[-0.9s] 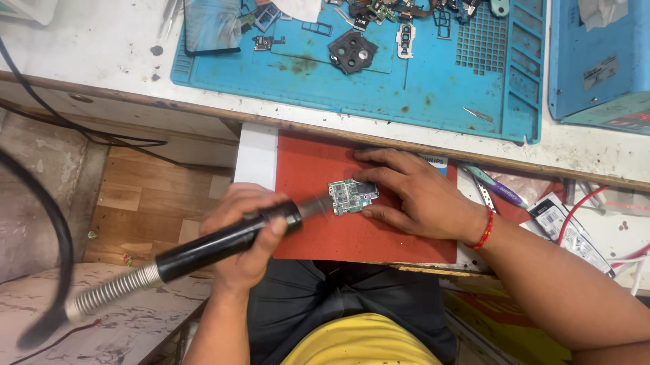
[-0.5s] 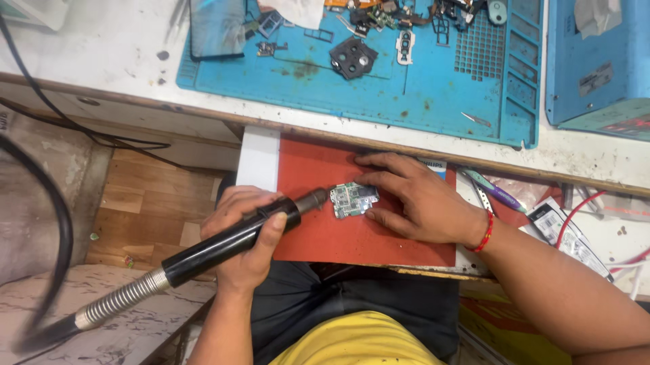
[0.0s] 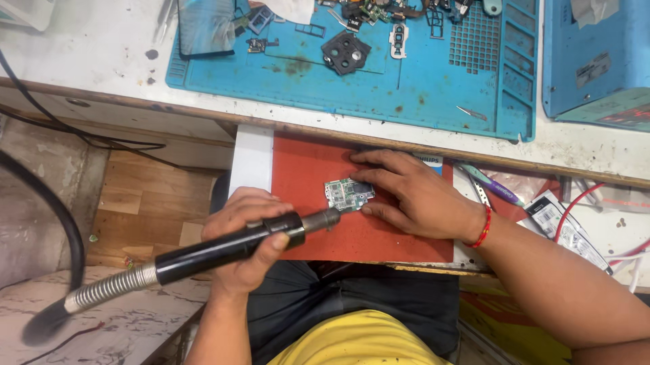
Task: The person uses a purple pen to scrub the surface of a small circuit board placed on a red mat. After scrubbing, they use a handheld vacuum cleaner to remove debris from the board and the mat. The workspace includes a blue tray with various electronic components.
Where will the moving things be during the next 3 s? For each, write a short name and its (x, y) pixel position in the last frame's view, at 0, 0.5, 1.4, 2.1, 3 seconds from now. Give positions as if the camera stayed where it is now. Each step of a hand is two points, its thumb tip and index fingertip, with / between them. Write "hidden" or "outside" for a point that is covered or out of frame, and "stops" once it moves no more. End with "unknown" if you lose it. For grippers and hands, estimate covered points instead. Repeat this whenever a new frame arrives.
left hand: (283, 223)/(276, 206) (288, 228)/(280, 206) (302, 233)/(288, 203) (302, 230)/(286, 199) (303, 237)/(288, 204)
right hand: (369, 213)/(353, 174) (372, 207)/(357, 167) (371, 195)/(358, 167) stops

